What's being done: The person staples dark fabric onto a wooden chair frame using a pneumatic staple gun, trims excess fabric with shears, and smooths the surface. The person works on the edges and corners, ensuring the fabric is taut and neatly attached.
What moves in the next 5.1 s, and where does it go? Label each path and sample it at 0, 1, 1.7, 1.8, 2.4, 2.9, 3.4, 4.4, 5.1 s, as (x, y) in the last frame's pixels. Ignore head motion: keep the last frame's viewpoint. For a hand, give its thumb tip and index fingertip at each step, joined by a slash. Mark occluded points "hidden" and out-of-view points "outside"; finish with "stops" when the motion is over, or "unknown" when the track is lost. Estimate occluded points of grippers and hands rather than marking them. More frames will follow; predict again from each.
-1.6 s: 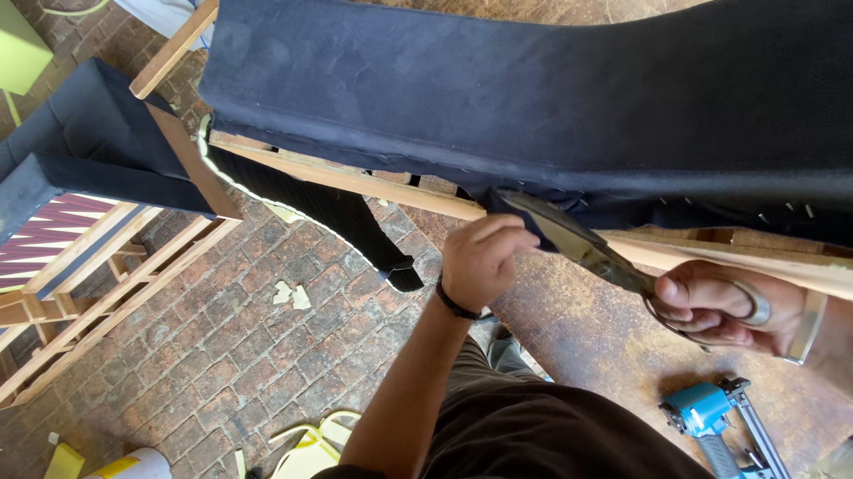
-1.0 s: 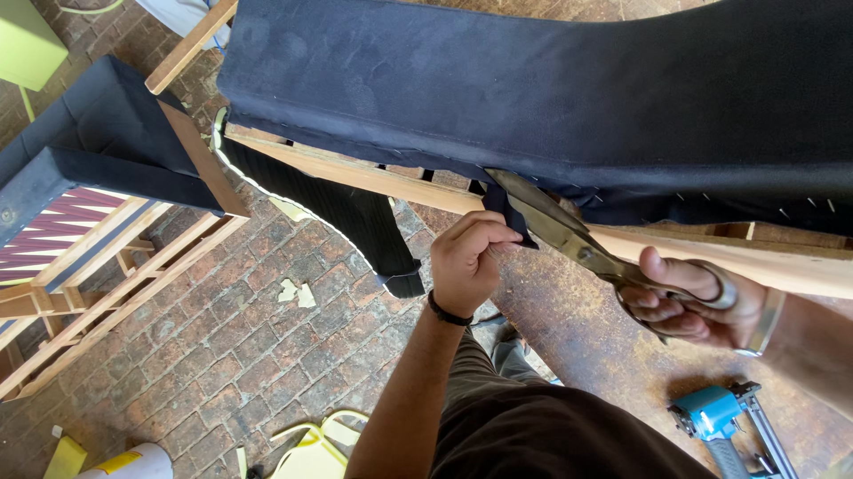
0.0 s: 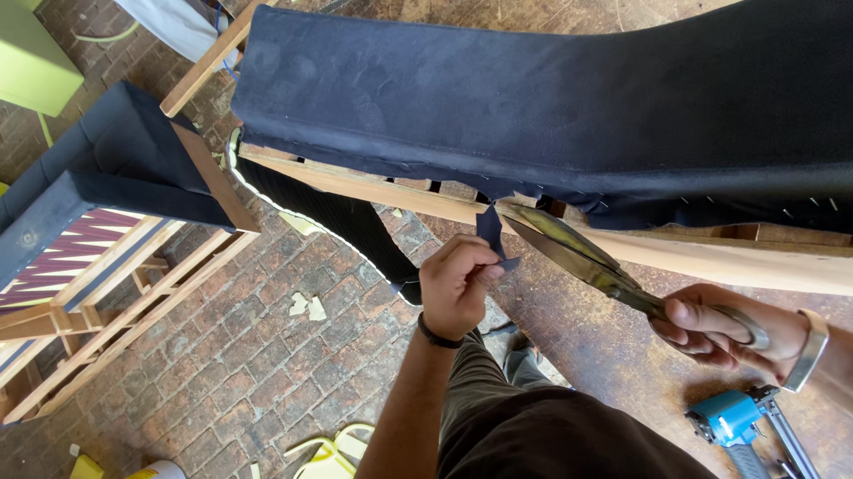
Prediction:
large metal shears with brass handles: (613, 282) (569, 274) (695, 349) (775, 381) outside outside outside outside outside
small dark fabric scrap: (492, 236) (490, 220) (531, 283) hidden hidden hidden hidden hidden hidden
left hand: (503, 262)/(497, 263) (493, 248)/(481, 250) (572, 225)/(572, 205) (663, 218)/(670, 190) outside outside outside outside outside
right hand: (671, 302)/(685, 341) (616, 305)/(623, 340) (681, 388)/(721, 399) (741, 398)/(790, 425) outside outside outside outside outside

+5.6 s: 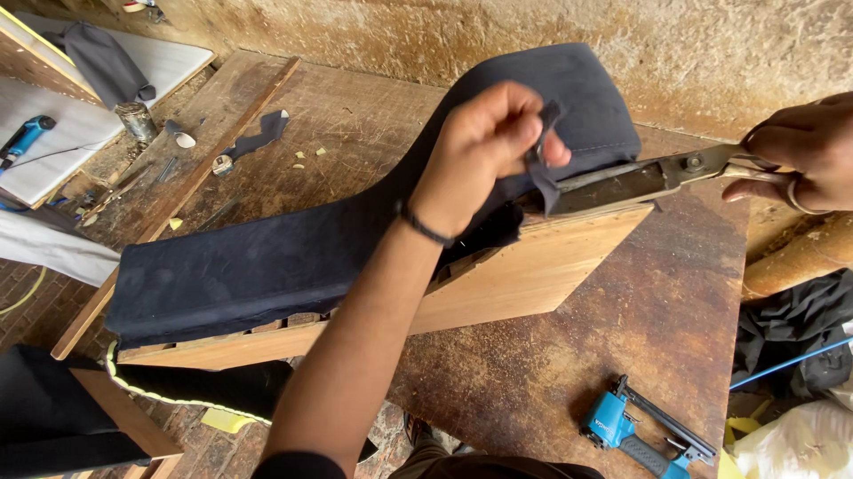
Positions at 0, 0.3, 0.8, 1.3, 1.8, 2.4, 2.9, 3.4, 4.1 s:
large metal shears with brass handles: (680, 169) (687, 164) (687, 175) (730, 165) (726, 137) (687, 151) (624, 180) (598, 198) (645, 208)
long dark fabric strip: (542, 160) (517, 161) (436, 218) (491, 220) (488, 229) (490, 233) (492, 225) (475, 228) (416, 282)
left hand: (549, 120)/(555, 125) (516, 146)/(519, 150) (413, 159)/(424, 152) (492, 233)/(487, 226) (483, 213)/(480, 216) (494, 220)/(489, 223) (498, 211)/(492, 212) (486, 201)/(480, 204) (388, 273)/(402, 265)
right hand: (734, 200)/(748, 163) (745, 203)/(755, 164) (746, 213)/(757, 176) (769, 228)/(780, 188) (790, 202)/(790, 152) (761, 172)/(752, 116) (706, 175)/(713, 136) (681, 190)/(676, 147) (695, 191)/(706, 162)

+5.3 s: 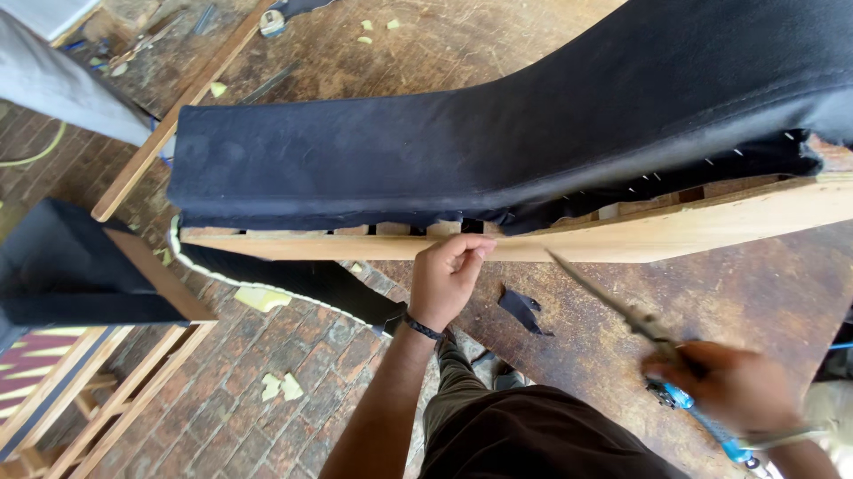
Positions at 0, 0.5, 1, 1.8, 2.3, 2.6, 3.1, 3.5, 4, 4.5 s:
large metal shears with brass handles: (642, 325) (499, 357) (148, 198) (203, 74) (216, 68) (118, 67) stops
wooden chair frame covered in dark fabric: (520, 166) (520, 166) (520, 166) (499, 173) (540, 141) (546, 148) (534, 61) (467, 94) (463, 97) (438, 92)
dark quilted foam-backed fabric panel: (307, 283) (307, 283) (307, 283) (307, 283) (307, 283) (326, 223) (323, 177) (406, 37) (433, 66) (423, 69)
left hand: (480, 247)/(489, 241) (378, 292)/(368, 272) (298, 240)/(308, 225) (256, 120)/(254, 123) (265, 116)/(255, 104) (273, 146)/(297, 156) (183, 35)/(258, 73) (274, 68)/(275, 23) (320, 70)/(323, 25) (310, 72)/(316, 20)
right hand: (652, 374)/(668, 373) (533, 381)/(548, 371) (307, 286)/(313, 282) (262, 158)/(278, 123) (269, 94)/(294, 63) (296, 58)/(313, 36) (332, 122)/(364, 127) unknown

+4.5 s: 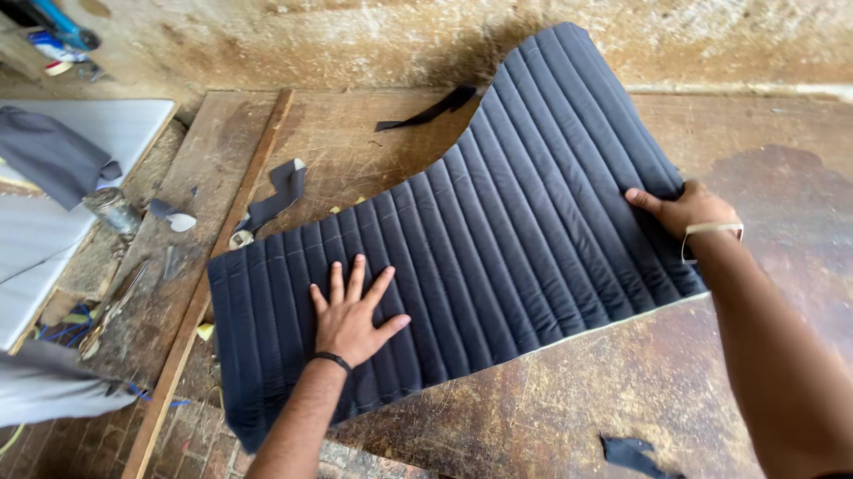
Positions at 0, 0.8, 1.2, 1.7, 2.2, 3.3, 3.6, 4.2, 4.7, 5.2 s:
wooden chair frame covered in dark fabric: (480, 246) (440, 300) (455, 335) (637, 416) stops
dark quilted foam-backed fabric panel: (480, 246) (465, 267) (458, 294) (435, 296) (428, 278) (395, 314) (383, 330) (385, 336) (374, 352) (363, 359)
left hand: (406, 320)/(390, 266) (478, 420)/(469, 355) outside outside outside outside/(641, 447) outside/(618, 426) outside/(591, 409) (591, 477)/(581, 405) outside/(577, 407)
right hand: (629, 199)/(688, 203) outside outside outside outside outside (632, 452)/(624, 451) outside outside outside

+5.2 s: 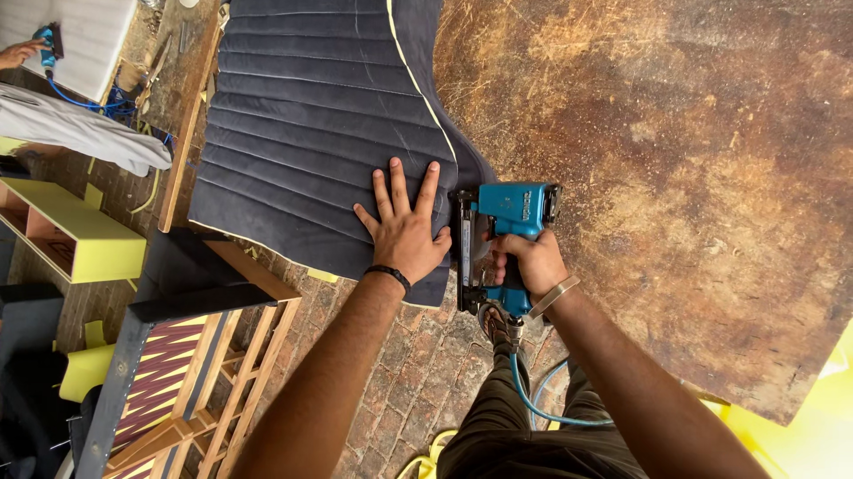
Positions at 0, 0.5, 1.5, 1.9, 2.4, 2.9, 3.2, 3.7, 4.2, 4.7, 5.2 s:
dark quilted foam-backed fabric panel: (320, 133) (318, 133) (340, 148) (327, 111) (267, 130) (239, 150) (209, 153) (245, 150) (241, 160) (227, 153) (193, 168)
blue pneumatic staple gun: (507, 237) (501, 259) (441, 216) (352, 162) (305, 187) stops
left hand: (446, 230)/(435, 161) (438, 259)/(432, 159) (448, 295)/(440, 221) (294, 254)/(289, 215) (272, 224)/(274, 216) (270, 226)/(274, 223) (252, 236)/(240, 222) (277, 226)/(277, 227) (249, 234)/(259, 241) (243, 270)/(247, 248) (214, 254)/(219, 250)
right hand: (498, 241)/(490, 237) (492, 264)/(484, 260) (467, 250)/(485, 182) (371, 192)/(363, 126) (263, 257)/(260, 227) (274, 258)/(255, 235) (264, 245)/(257, 223) (285, 258)/(271, 230) (294, 261)/(275, 243) (281, 275)/(297, 285) (238, 253)/(248, 249)

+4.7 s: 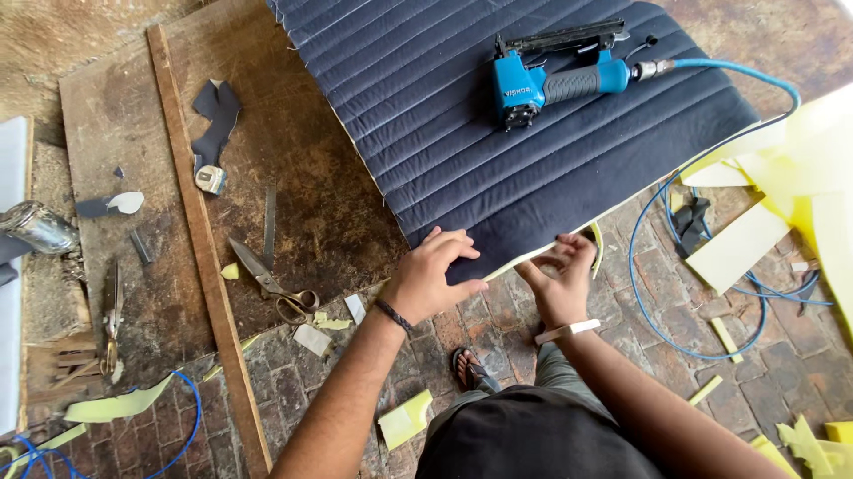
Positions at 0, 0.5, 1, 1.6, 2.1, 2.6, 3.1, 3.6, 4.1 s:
dark quilted foam-backed fabric panel: (467, 93) (461, 99) (464, 95) (462, 89) (464, 90) (452, 82) (453, 72) (454, 66) (468, 51)
left hand: (485, 287)/(477, 250) (467, 258)/(466, 253) (455, 260)/(451, 259) (445, 266)/(443, 264) (434, 207)/(440, 211) (482, 261)/(479, 233) (461, 175)/(460, 179) (537, 204)/(532, 201) (567, 195)/(562, 168)
right hand: (523, 261)/(561, 235) (474, 261)/(465, 269) (462, 259)/(459, 273) (456, 268)/(452, 275) (467, 270)/(466, 281) (488, 259)/(482, 271) (502, 259)/(491, 273) (551, 218)/(542, 228) (601, 190)/(589, 196)

